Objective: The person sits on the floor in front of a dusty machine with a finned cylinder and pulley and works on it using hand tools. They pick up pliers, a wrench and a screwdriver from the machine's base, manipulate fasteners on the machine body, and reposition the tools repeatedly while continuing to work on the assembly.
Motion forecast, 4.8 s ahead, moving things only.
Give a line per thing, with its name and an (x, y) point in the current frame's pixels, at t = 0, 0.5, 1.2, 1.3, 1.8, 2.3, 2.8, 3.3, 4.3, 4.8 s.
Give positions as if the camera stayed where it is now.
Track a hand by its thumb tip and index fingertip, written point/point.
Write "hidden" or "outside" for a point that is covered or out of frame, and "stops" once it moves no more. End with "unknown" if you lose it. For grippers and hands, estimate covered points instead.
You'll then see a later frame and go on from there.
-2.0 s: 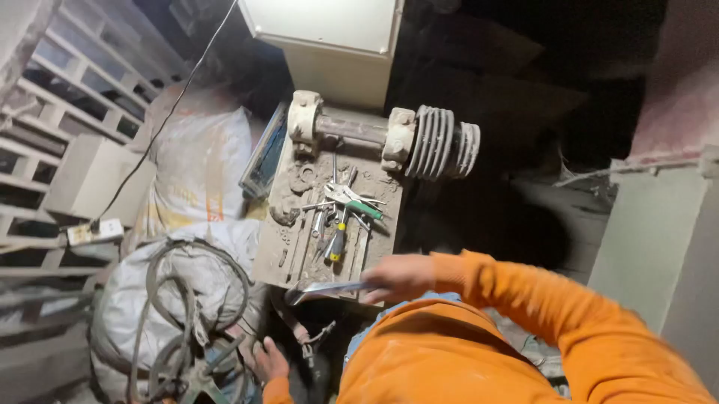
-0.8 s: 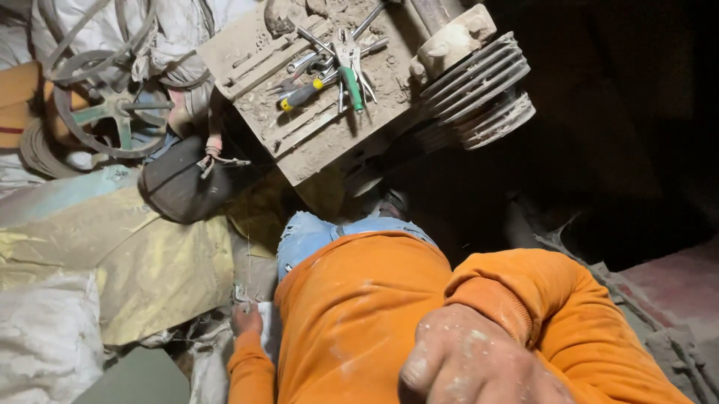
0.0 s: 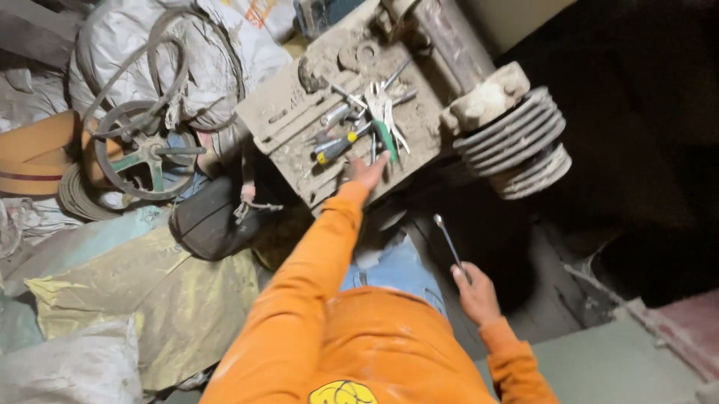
silver combination wrench: (452, 247) (475, 256) (472, 249) (477, 250) (471, 251) (479, 244) (422, 171) (409, 141) (417, 151) (422, 158)
green-handled locking pliers: (383, 121) (370, 112) (362, 107) (349, 121) (347, 105) (335, 122) (344, 132) stops
left hand: (388, 154)/(345, 153) (392, 144)/(347, 129) (381, 142)/(340, 128) (359, 140)/(344, 142) (368, 148)/(356, 134) (353, 167)/(336, 144) (377, 200)/(367, 196) (281, 326)/(272, 330) (383, 150)/(386, 138) (392, 139)/(386, 133)
right hand: (456, 270)/(457, 267) (487, 273)/(486, 269) (486, 266)/(487, 261) (491, 268)/(491, 265) (488, 269)/(489, 262) (496, 264)/(496, 256) (429, 194)/(429, 193) (430, 152)/(428, 153) (442, 163)/(439, 163) (438, 168)/(442, 170)

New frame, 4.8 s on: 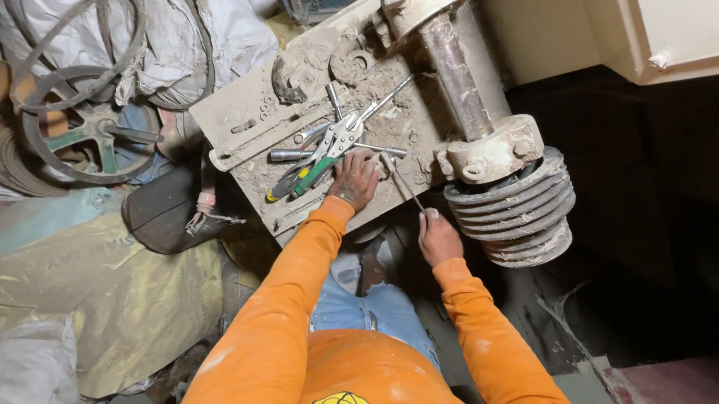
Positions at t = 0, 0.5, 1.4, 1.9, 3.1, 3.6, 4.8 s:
silver combination wrench: (409, 189) (424, 187) (424, 184) (423, 126) stops
green-handled locking pliers: (330, 153) (330, 153) (343, 162) (352, 214) (366, 273) (399, 295) (412, 191)
left hand: (377, 174)/(372, 164) (379, 180)/(372, 167) (340, 201)/(320, 185) (359, 259)/(343, 245) (347, 321)/(394, 283) (401, 301)/(418, 275) (413, 166)/(420, 176)
right hand: (422, 214)/(426, 215) (424, 212)/(427, 213) (427, 238)/(430, 227) (394, 215)/(408, 193) (398, 300)/(387, 300) (415, 347)/(364, 326) (406, 216)/(409, 224)

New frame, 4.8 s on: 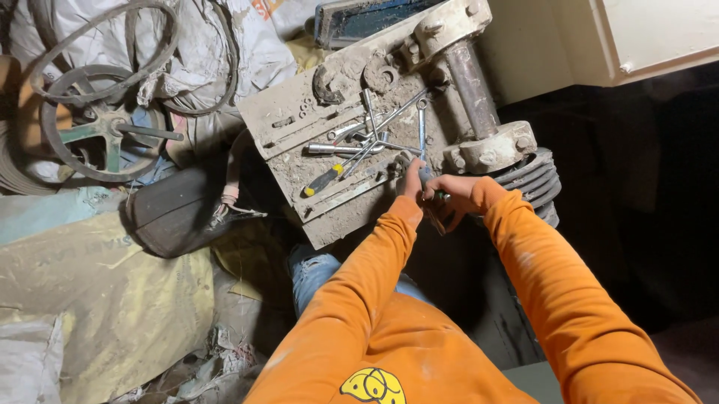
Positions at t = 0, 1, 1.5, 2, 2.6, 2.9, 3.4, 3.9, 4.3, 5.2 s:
left hand: (421, 161)/(425, 171) (421, 154)/(426, 163) (417, 161)/(421, 170) (419, 171)/(414, 176) (415, 173)/(414, 179) (416, 171)/(418, 178) (433, 175)/(433, 183) (426, 173)/(430, 181) (423, 167)/(429, 180) (420, 162)/(423, 176)
right hand: (428, 193)/(426, 204) (427, 186)/(427, 195) (428, 193)/(424, 200) (421, 210)/(409, 208) (422, 212)/(418, 195) (426, 205)/(421, 193) (430, 198)/(421, 214) (423, 211)/(416, 220) (433, 196)/(412, 217) (431, 182)/(412, 207)

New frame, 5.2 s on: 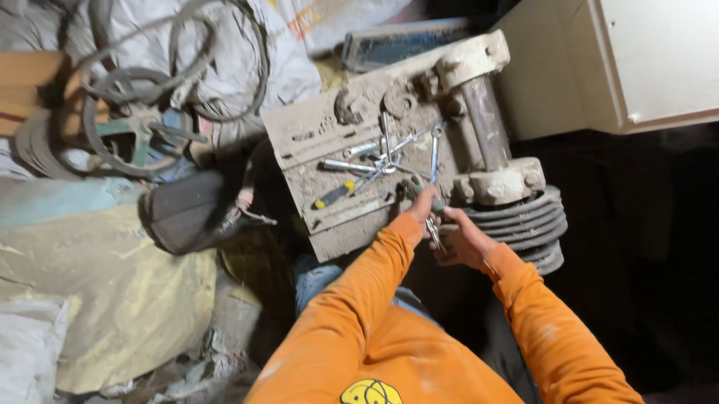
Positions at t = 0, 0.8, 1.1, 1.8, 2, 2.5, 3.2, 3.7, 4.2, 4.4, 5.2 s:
green-handled locking pliers: (428, 200) (429, 210) (404, 226) (385, 236) (378, 250) (373, 249) (360, 254) (354, 247) (360, 264) (359, 250) (361, 251)
left hand: (437, 190)/(439, 204) (437, 200)/(437, 206) (416, 212)/(426, 210) (403, 260)/(417, 221) (399, 256)/(403, 219) (393, 258)/(394, 225) (376, 252)/(375, 229) (366, 238)/(367, 222) (374, 245)/(373, 226) (377, 246)/(373, 222) (378, 253)/(376, 234)
right hand: (448, 210)/(426, 233) (432, 224)/(426, 235) (403, 263)/(431, 209) (439, 302)/(422, 314) (428, 318)/(434, 303) (437, 293)/(424, 306) (431, 293)/(417, 302) (433, 285)/(415, 295) (422, 329)/(431, 325) (423, 306)/(419, 300) (421, 302)/(412, 305)

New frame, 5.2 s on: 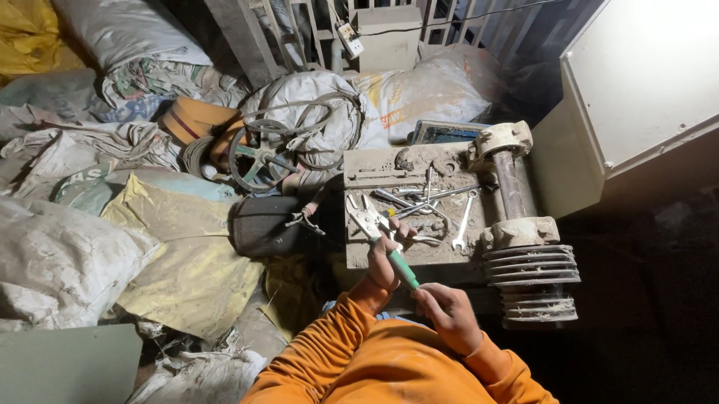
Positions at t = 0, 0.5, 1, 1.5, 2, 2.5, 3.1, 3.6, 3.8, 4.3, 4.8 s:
green-handled locking pliers: (381, 238) (381, 239) (389, 242) (400, 237) (415, 259) (438, 249) (439, 243) (438, 245) (438, 246) (440, 251) (441, 260)
left hand: (393, 243)/(395, 229) (392, 245)/(393, 224) (402, 254)/(404, 236) (408, 247)/(416, 232) (423, 252)/(426, 250) (451, 250)/(447, 262) (452, 245)/(444, 258) (451, 247)/(446, 259) (451, 252)/(450, 262) (457, 259)/(452, 268) (456, 271)/(453, 277)
right hand: (419, 292)/(411, 299) (424, 293)/(422, 290) (416, 300)/(442, 258) (429, 279)/(425, 260) (422, 293)/(421, 265) (449, 268)/(433, 275) (448, 258)/(441, 271) (447, 267)/(447, 275) (444, 267)/(441, 273) (439, 280)/(445, 284) (440, 288)/(440, 290)

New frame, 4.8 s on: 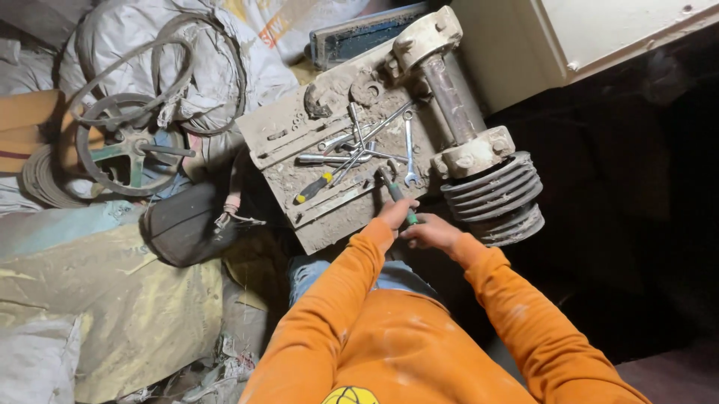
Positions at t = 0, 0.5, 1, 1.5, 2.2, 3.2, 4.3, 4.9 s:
silver combination wrench: (409, 148) (409, 148) (390, 130) (410, 138) (412, 171) (394, 162) (388, 165) (401, 163)
green-handled locking pliers: (397, 196) (381, 187) (379, 183) (387, 185) (382, 185) (377, 189) stops
left hand: (416, 200)/(415, 205) (401, 203)/(393, 205) (400, 203)/(373, 197) (406, 203)/(383, 195) (404, 204)/(383, 194) (396, 205)/(380, 195) (395, 203)/(382, 196) (395, 204)/(394, 215)
right hand: (406, 231)/(407, 231) (399, 151)/(400, 150) (389, 166)/(398, 159) (396, 170)/(407, 159) (410, 192)/(410, 189) (404, 166)/(414, 176) (398, 176)/(399, 177) (421, 163)/(422, 163)

